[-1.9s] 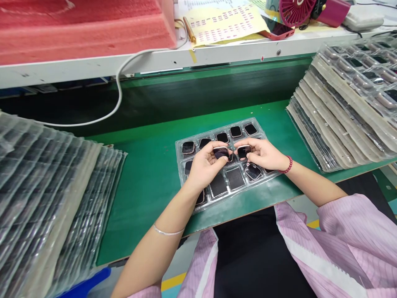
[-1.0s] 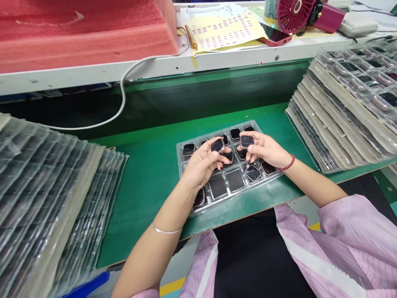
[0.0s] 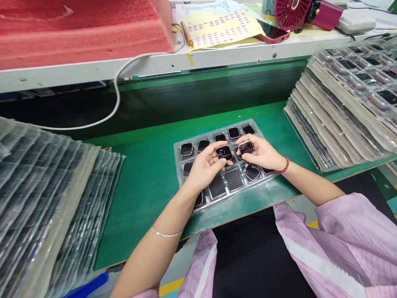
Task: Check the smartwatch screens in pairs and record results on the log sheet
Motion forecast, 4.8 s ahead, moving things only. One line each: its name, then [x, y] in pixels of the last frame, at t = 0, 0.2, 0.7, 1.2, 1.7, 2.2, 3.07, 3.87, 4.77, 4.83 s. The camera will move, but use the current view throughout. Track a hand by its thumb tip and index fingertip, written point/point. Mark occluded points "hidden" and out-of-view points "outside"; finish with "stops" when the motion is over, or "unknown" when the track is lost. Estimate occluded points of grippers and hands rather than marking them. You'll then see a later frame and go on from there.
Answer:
pink smartwatch body: [224, 152] [224, 154] [224, 155] [224, 155] [224, 155] [224, 156] [217, 151] [163, 215] [220, 151] [221, 152]
pink smartwatch body: [246, 148] [246, 149] [245, 150] [246, 150] [244, 151] [244, 151] [245, 150] [260, 261] [241, 148] [242, 148]
left hand: [230, 159]/[228, 143] [230, 159]/[227, 142] [229, 159]/[229, 148] [230, 160]/[229, 147] [229, 158]/[229, 149] [230, 160]/[229, 149] [225, 162]/[224, 142] [125, 243]/[196, 180] [227, 156]/[225, 145] [227, 156]/[226, 145]
right hand: [242, 157]/[236, 146] [243, 157]/[236, 147] [243, 156]/[236, 148] [244, 157]/[236, 148] [243, 156]/[235, 149] [242, 157]/[234, 150] [244, 157]/[235, 147] [286, 250]/[234, 225] [244, 156]/[233, 142] [244, 156]/[234, 144]

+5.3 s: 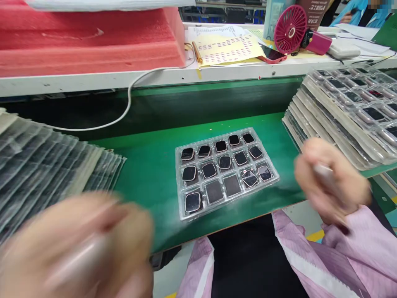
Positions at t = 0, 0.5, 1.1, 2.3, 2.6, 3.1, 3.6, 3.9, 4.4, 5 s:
pink smartwatch body: [209, 163] [185, 172] [221, 159] [226, 159] [226, 158] [226, 156] [225, 155] [222, 158] [210, 191] [213, 190]
pink smartwatch body: [253, 151] [274, 146] [242, 152] [237, 158] [237, 158] [238, 156] [238, 152] [240, 154] [233, 182] [233, 184]

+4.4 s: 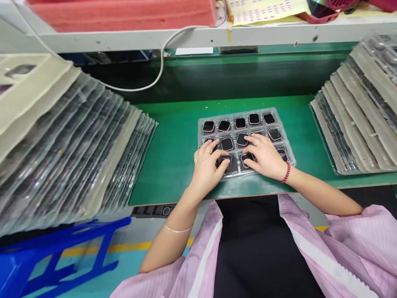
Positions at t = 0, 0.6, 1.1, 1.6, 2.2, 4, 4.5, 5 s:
pink smartwatch body: hidden hidden [267, 160] [254, 126] [248, 132] hidden hidden hidden
pink smartwatch body: [282, 156] [282, 155] [283, 154] [274, 122] [269, 127] hidden hidden [265, 133]
left hand: [227, 160]/[228, 156] [209, 163]/[210, 155] [267, 160]/[267, 157] [258, 125]/[257, 115] [253, 139]/[254, 125] unknown
right hand: [245, 160]/[244, 156] [259, 159]/[255, 160] [279, 158]/[282, 154] [277, 124]/[271, 115] [273, 123]/[264, 118] unknown

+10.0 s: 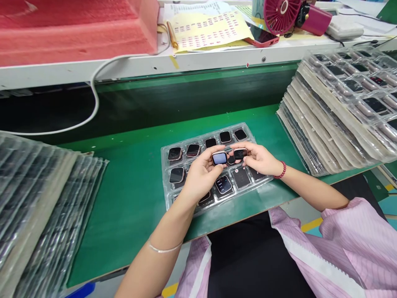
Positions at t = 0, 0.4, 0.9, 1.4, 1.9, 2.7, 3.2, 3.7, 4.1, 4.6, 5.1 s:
left hand: [226, 165]/[225, 148] [224, 168]/[226, 148] [225, 167]/[225, 148] [224, 168]/[225, 148] [228, 163]/[225, 148] [228, 162]/[225, 149] [223, 154]/[226, 153] [228, 163]/[228, 148] [229, 164]/[227, 150] [230, 161]/[227, 158] [231, 165]/[227, 156]
right hand: [245, 160]/[229, 149] [244, 160]/[228, 150] [244, 161]/[230, 149] [247, 161]/[231, 148] [243, 159]/[230, 149] [244, 159]/[229, 150] [241, 156]/[233, 154] [242, 160]/[237, 153] [243, 161]/[235, 151] [244, 160]/[236, 157] [246, 158]/[234, 151]

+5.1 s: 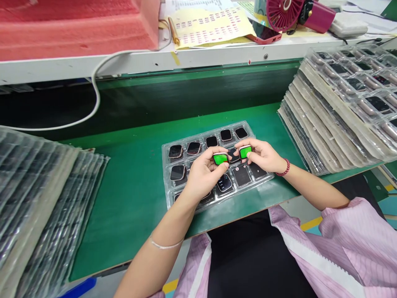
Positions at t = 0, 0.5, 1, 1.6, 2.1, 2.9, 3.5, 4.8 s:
pink smartwatch body: [220, 158] [221, 157] [221, 157] [219, 152] [200, 143] [222, 151] [202, 142] [223, 153]
pink smartwatch body: [246, 151] [244, 151] [244, 151] [246, 144] [255, 134] [244, 145] [249, 138] [247, 141]
left hand: [231, 163]/[228, 154] [230, 164]/[227, 148] [230, 163]/[227, 149] [228, 160]/[222, 141] [185, 136]/[216, 144] [229, 164]/[222, 141] [192, 137]/[216, 138] [231, 165]/[224, 143]
right hand: [246, 156]/[235, 149] [246, 161]/[234, 147] [247, 157]/[234, 145] [244, 156]/[238, 134] [258, 127]/[242, 140] [244, 156]/[238, 137] [248, 151]/[243, 129] [245, 150]/[241, 133]

